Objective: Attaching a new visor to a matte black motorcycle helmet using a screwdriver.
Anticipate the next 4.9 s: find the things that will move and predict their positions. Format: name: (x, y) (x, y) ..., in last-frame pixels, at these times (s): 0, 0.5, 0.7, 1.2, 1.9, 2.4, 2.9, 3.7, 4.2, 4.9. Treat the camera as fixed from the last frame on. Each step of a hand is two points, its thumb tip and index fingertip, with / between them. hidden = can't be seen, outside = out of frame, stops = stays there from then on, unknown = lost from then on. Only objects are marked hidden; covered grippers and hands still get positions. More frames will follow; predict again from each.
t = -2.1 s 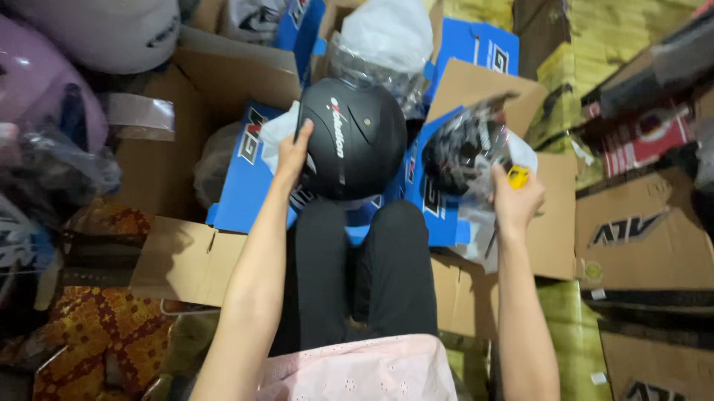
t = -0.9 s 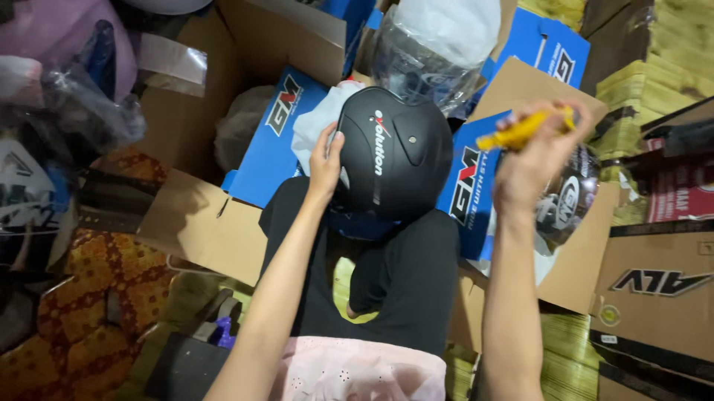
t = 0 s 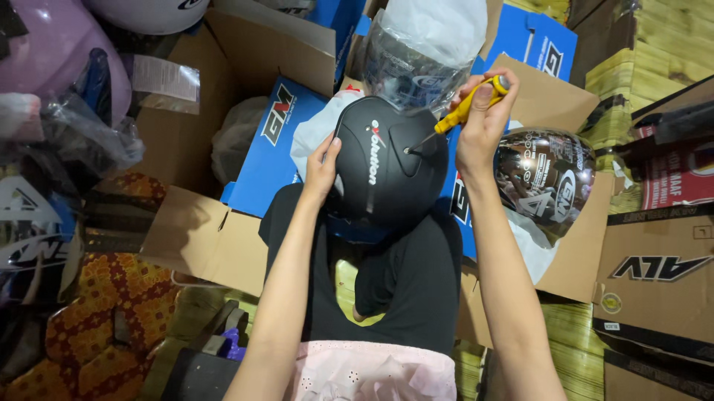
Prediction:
yellow screwdriver: (455, 117) (458, 114) (454, 110) (439, 116) (437, 105) (448, 100) (442, 106) (440, 97) (443, 99) (440, 103)
black helmet side cover: (405, 151) (407, 149) (408, 146) (411, 145) (412, 144) stops
small silver screw: (406, 150) (409, 149) (409, 145) (408, 141) (410, 141) (413, 140) (416, 142) hidden hidden (416, 138)
left hand: (342, 138)/(338, 130) (342, 140)/(339, 132) (358, 146)/(331, 123) (427, 168)/(405, 125) (427, 162)/(407, 125) stops
right hand: (487, 89)/(486, 86) (491, 85)/(492, 81) (474, 82)/(483, 77) (474, 47)/(468, 106) (439, 103)/(441, 95) (432, 74)/(484, 91) (444, 60)/(428, 62) (434, 67)/(420, 42) (448, 86)/(424, 71) (476, 113)/(448, 103)

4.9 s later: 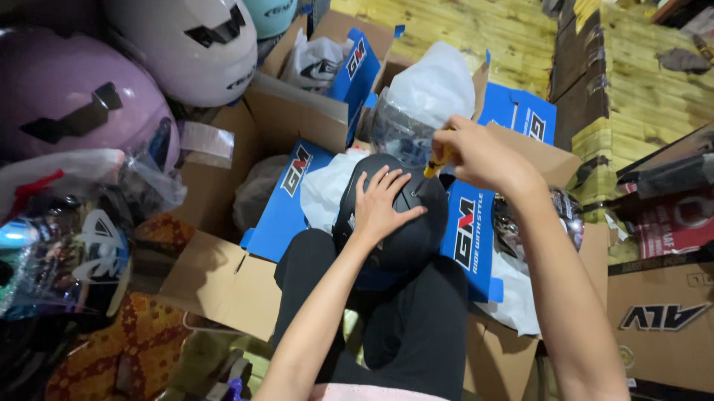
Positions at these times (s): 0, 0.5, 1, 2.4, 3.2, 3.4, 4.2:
yellow screwdriver: (434, 165) (435, 162) (437, 163) (441, 169) (439, 163) (438, 166) (478, 167)
left hand: (428, 216)/(412, 180) (417, 187)/(429, 174) (433, 192)/(437, 183) (435, 195)/(439, 187) (429, 190)/(440, 184) (439, 193)/(431, 191) (420, 193)/(418, 190)
right hand: (465, 173)/(441, 165) (443, 145)/(426, 107) (428, 135)/(422, 129) (431, 143)/(451, 146) (432, 144)/(449, 142) (428, 146)/(445, 140) (489, 141)/(479, 124)

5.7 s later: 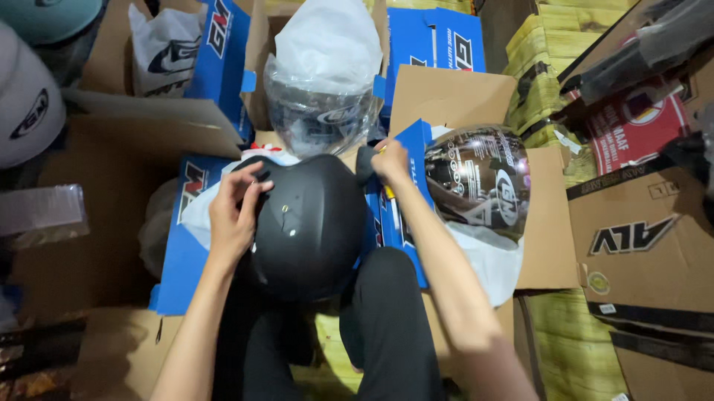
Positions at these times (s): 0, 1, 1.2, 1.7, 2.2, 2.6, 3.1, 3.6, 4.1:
matte black helmet: (301, 225) (291, 229) (292, 227) (284, 217) (275, 221) (288, 235) (291, 241) (297, 234) (291, 243)
yellow screwdriver: (389, 194) (349, 210) (366, 197) (368, 178) (375, 200) outside (398, 341) (407, 308) (380, 307)
black helmet side cover: (366, 163) hidden hidden (347, 167) stops
black helmet side cover: hidden hidden hidden hidden hidden hidden (379, 198) (321, 213) (277, 225)
small silver screw: hidden (291, 206) (308, 169) hidden hidden hidden hidden hidden hidden
left hand: (257, 188)/(256, 186) (291, 209)/(286, 206) (302, 214)/(268, 169) (243, 187)/(246, 159) (241, 177)/(244, 152) (369, 171)/(327, 197) (185, 182)/(221, 183) (197, 199)/(216, 188) (232, 179)/(233, 191)
right hand: (376, 161)/(371, 148) (288, 204)/(286, 203) (311, 173)/(313, 169) (360, 186)/(357, 184) (358, 195)/(358, 197) (355, 367)/(349, 360) (388, 279)/(382, 306) (382, 267)/(388, 230) (351, 251)/(355, 269)

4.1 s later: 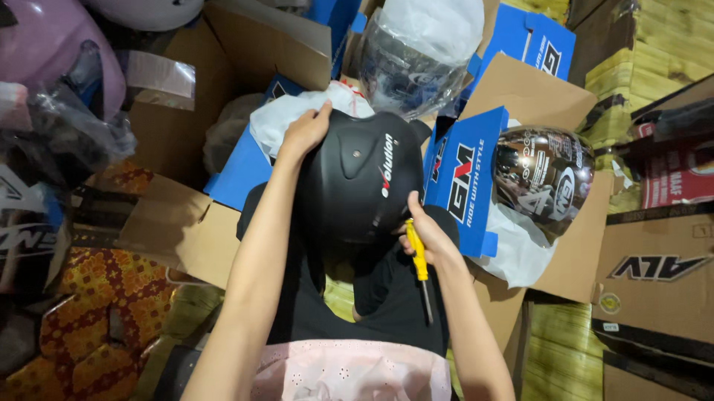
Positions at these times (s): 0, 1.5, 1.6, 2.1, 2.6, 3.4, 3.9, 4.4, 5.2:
yellow screwdriver: (418, 256) (365, 134) (363, 140) (364, 131) (369, 129) (364, 130) (360, 133) (376, 126) (369, 123)
black helmet side cover: (354, 156) (353, 163) (353, 161) (353, 165) (353, 169) (353, 174) stops
left hand: (337, 100)/(323, 116) (371, 185)/(362, 137) (373, 187)/(362, 137) (358, 171)/(361, 136) (355, 164)/(368, 152) (358, 173)/(368, 155) (365, 164)/(370, 167) (371, 166)/(375, 157) (370, 167)/(370, 158)
right hand: (412, 199)/(401, 220) (377, 70)/(373, 119) (365, 90)/(386, 141) (342, 107)/(377, 111) (377, 148)/(362, 127) (366, 95)/(343, 13) (331, 100)/(341, 4) (363, 102)/(407, 107) (347, 122)/(384, 103)

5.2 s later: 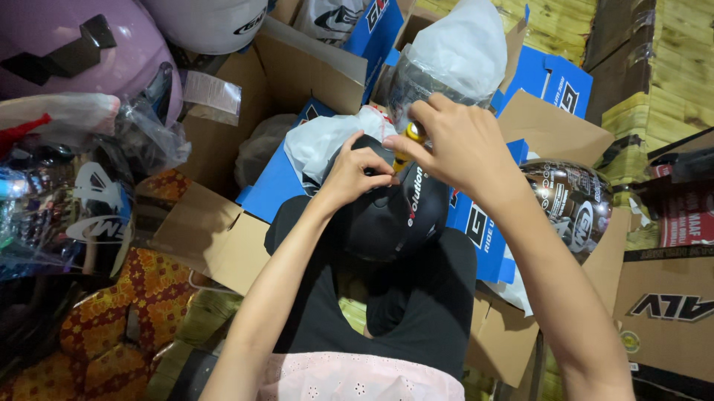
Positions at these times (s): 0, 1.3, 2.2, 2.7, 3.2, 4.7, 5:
matte black helmet: (388, 200) (390, 198) (389, 199) (391, 198) (390, 199) (393, 195) (400, 189)
yellow screwdriver: (406, 150) (410, 155) (409, 156) (409, 159) (410, 155) (456, 210) (476, 198)
small silver screw: hidden hidden hidden hidden hidden (412, 164) (439, 155)
left hand: (398, 189)/(398, 181) (400, 186)/(406, 178) (404, 189)/(407, 173) (403, 190)/(407, 173) (399, 190)/(401, 184) (415, 175)/(413, 166) (439, 175)/(431, 129)
right hand: (388, 148)/(420, 134) (397, 145)/(418, 140) (398, 147)/(415, 134) (401, 145)/(416, 132) (396, 142)/(421, 131) (419, 169)/(412, 165) (441, 156)/(441, 158)

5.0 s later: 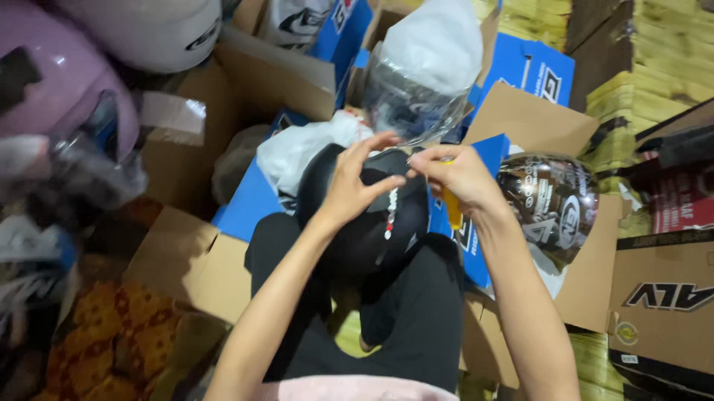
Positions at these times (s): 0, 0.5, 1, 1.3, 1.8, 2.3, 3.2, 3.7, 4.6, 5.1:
matte black helmet: (366, 209) (372, 200) (368, 201) (369, 207) (360, 221) stops
tinted visor with printed film: (548, 204) (548, 204) (548, 204) (548, 204) (548, 204) (548, 204) (547, 258) (429, 213) (394, 137) (371, 166)
yellow screwdriver: (452, 207) (452, 203) (452, 199) (452, 198) (463, 318) (516, 273) outside (585, 168) (447, 175) (434, 188)
black helmet side cover: hidden hidden hidden (363, 193) (361, 192) (311, 168) hidden hidden hidden hidden
left hand: (409, 187)/(396, 139) (378, 186)/(375, 170) (380, 185)/(377, 174) (373, 171)/(375, 171) (375, 165)/(384, 168) (310, 129)/(312, 129) (392, 228)/(414, 155) (368, 238)/(385, 240) (363, 260)/(337, 186) (360, 265)/(337, 192)
right hand: (412, 165)/(412, 167) (428, 170)/(432, 181) (430, 163)/(439, 165) (431, 201)/(434, 192) (420, 273)/(419, 262) (496, 254)/(501, 247) (663, 196)/(667, 178) (559, 106)/(559, 92) (432, 119)/(427, 113) (399, 149)/(401, 148)

